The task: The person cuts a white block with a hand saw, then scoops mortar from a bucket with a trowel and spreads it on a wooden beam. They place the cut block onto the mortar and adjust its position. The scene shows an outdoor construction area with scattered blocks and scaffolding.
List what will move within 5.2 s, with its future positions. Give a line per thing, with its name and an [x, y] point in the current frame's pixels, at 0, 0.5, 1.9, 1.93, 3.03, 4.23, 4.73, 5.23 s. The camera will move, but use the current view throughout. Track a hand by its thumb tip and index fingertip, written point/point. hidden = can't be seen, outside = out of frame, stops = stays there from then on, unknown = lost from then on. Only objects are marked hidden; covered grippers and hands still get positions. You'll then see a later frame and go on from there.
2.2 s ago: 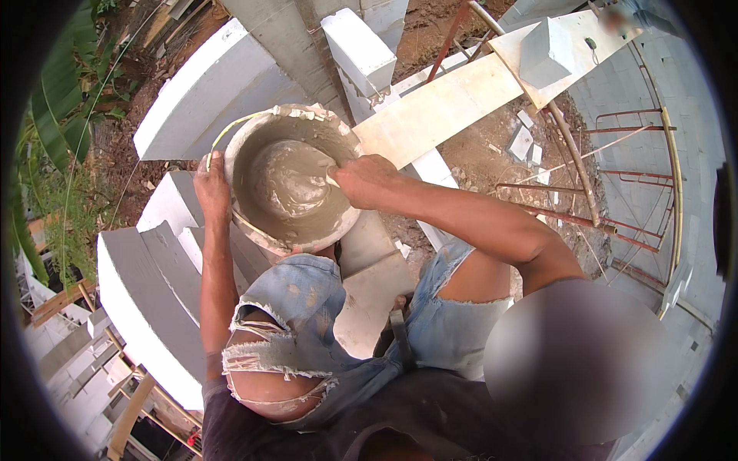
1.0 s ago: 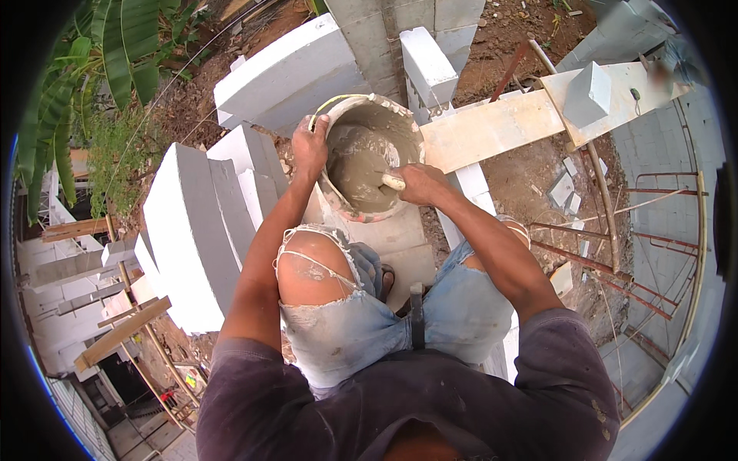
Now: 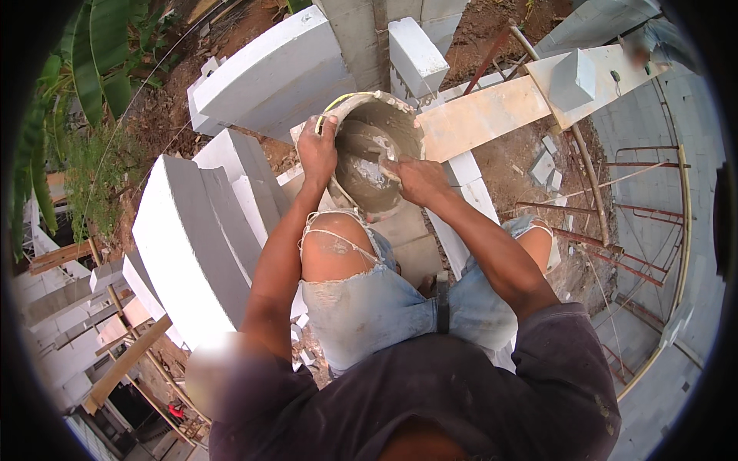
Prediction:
mortar bucket with yellow handle: [371, 156] [383, 144] [353, 161] [345, 162] [341, 170] stops
trowel with wooden handle: [381, 161] [408, 174] [382, 184] [376, 181] [380, 178] [380, 178] [380, 178] [373, 176]
left hand: [335, 118]/[327, 121] [343, 119]/[339, 121] [289, 158]/[292, 163] [282, 168]/[286, 174] [305, 255]/[294, 243] [341, 356]/[343, 352] [346, 378]/[349, 373] [290, 277]/[307, 271]
right hand: [407, 188]/[395, 179] [419, 191]/[407, 172] [397, 202]/[399, 187] [394, 197]/[398, 181] unknown

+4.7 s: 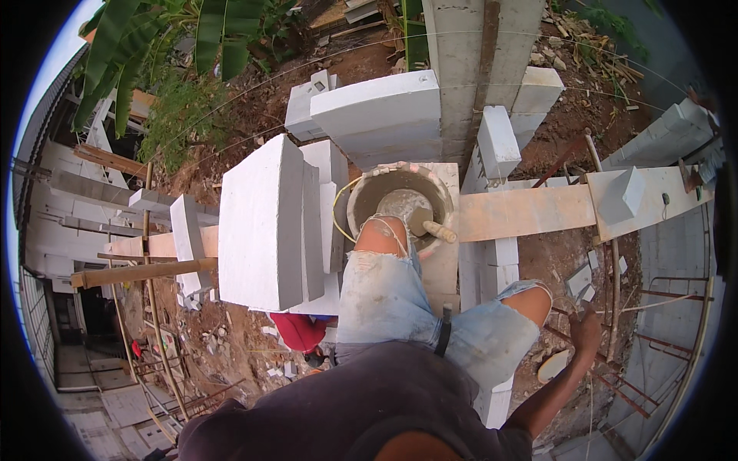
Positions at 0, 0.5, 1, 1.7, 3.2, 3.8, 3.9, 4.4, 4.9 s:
mortar bucket with yellow handle: [400, 207] [400, 207] [408, 207] [433, 205] [444, 199] [449, 202] stops
trowel with wooden handle: [429, 226] [422, 222] [419, 226] [429, 235] [449, 233] [487, 287] [496, 284] [509, 277] [499, 279]
left hand: [326, 382]/[330, 379] [325, 274]/[339, 276] [368, 231]/[367, 230] [403, 206]/[397, 193] [417, 195]/[408, 181] [398, 176]/[394, 165] [398, 174]/[393, 164] [396, 178]/[390, 167] [395, 181]/[387, 170]
right hand: [565, 317]/[578, 303] [438, 234]/[448, 220] [428, 240]/[432, 235] [432, 257]/[433, 247] [459, 253]/[461, 239] [481, 322]/[486, 310] [486, 313]/[492, 303] [498, 304]/[509, 299] [484, 312]/[495, 302]

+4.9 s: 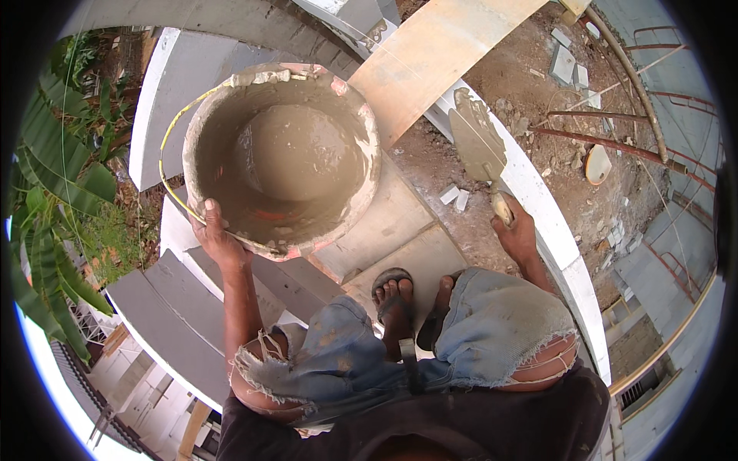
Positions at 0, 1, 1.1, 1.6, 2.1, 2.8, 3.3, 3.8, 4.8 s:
trowel with wooden handle: [484, 156] [460, 179] [486, 179] [536, 190] [517, 151] [324, 166] [466, 175] [506, 150] [337, 172]
right hand: [494, 216]/[500, 190] [490, 236]/[490, 213] [504, 230]/[507, 212] [535, 230]/[546, 213] [520, 192]/[528, 172] [362, 201]/[355, 173] [492, 228]/[493, 207] [508, 184]/[516, 164] [413, 215]/[404, 183]

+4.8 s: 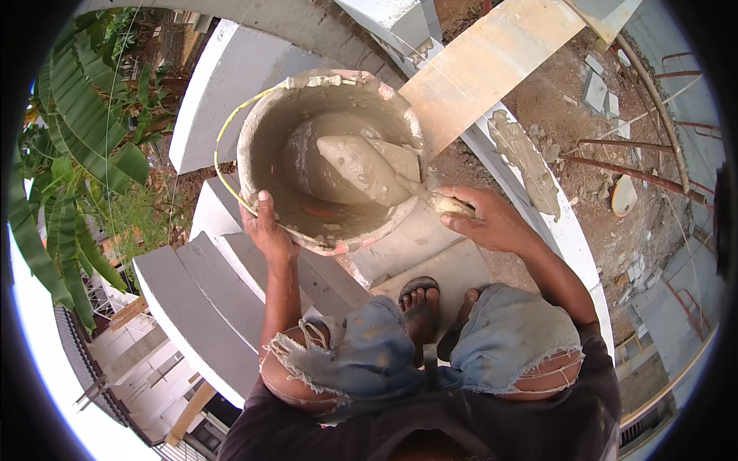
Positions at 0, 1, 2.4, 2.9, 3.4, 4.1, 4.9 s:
mortar bucket with yellow handle: [332, 161] [289, 167] [463, 370] [455, 319] [429, 288] [430, 287] [480, 305]
trowel with wooden handle: [378, 177] [579, 248] [508, 353] [549, 361] [575, 270] [584, 260] [511, 277]
left hand: [263, 191]/[256, 176] [234, 193]/[239, 181] [385, 405]/[384, 372] [389, 362]/[384, 333] [373, 320]/[362, 286] [365, 305]/[353, 279] [435, 317]/[411, 284]
right hand: [446, 221]/[439, 192] [570, 282]/[581, 270] [513, 394]/[522, 371] [553, 406]/[562, 386] [570, 308]/[577, 295] [576, 292]/[585, 281] [529, 313]/[530, 292]

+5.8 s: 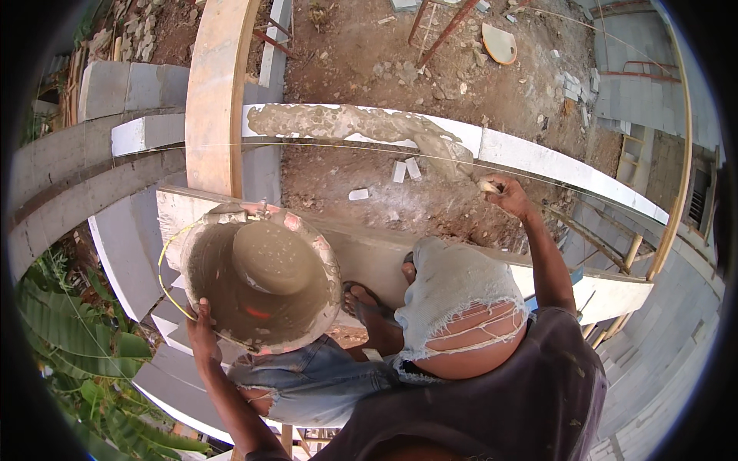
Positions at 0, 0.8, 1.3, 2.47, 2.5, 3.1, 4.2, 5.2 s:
trowel with wooden handle: [452, 161] [480, 142] [340, 200] [477, 155] [475, 154] [489, 156] [335, 242] [485, 139]
left hand: [201, 299]/[195, 301] [199, 297]/[195, 295] [203, 293]/[200, 289] [194, 292]/[188, 288] [193, 293]/[188, 289] [199, 295]/[194, 290] [212, 290]/[202, 277] [194, 294]/[189, 290]
right hand: [485, 197]/[481, 183] [491, 176]/[494, 162] [426, 218]/[406, 197] [495, 188]/[498, 172] [495, 186]/[499, 171] [503, 200]/[506, 185] [415, 238]/[387, 220] [505, 168]/[508, 158]

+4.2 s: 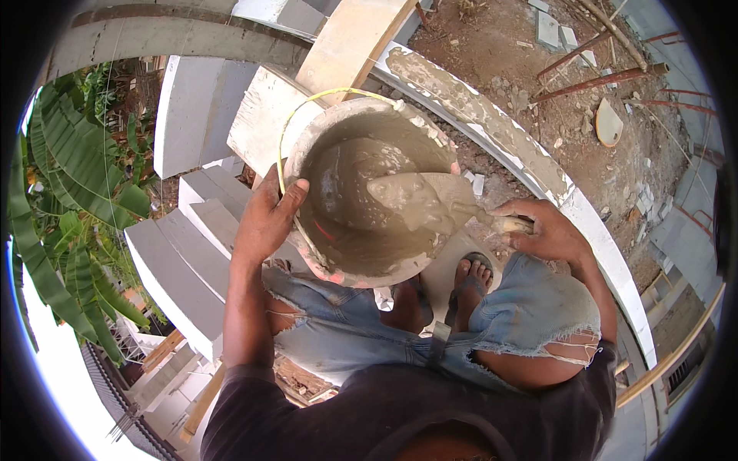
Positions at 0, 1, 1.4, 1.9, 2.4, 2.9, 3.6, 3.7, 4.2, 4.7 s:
mortar bucket with yellow handle: [371, 191] [335, 198] [326, 197] [314, 196] [315, 201] [372, 189] [374, 191] [372, 189] [324, 194] [307, 197]
trowel with wooden handle: [441, 205] [574, 198] [582, 225] [593, 236] [599, 242] [511, 197] [435, 188] [463, 195] [574, 242] [602, 253]
left hand: [301, 180]/[288, 164] [264, 176]/[256, 170] [259, 174]/[248, 171] [253, 176]/[235, 167] [254, 180]/[238, 179] [291, 183]/[284, 172] [314, 178]/[297, 162] [308, 175]/[293, 159] [257, 167]/[247, 160] [246, 176]/[238, 170]
right hand: [512, 242]/[496, 213] [577, 232]/[583, 225] [578, 256]/[586, 247] [582, 264]/[588, 258] [583, 266]/[585, 265] [543, 260]/[544, 243] [492, 222]/[494, 202] [520, 240]/[519, 216] [567, 273]/[566, 268] [587, 274]/[595, 273]

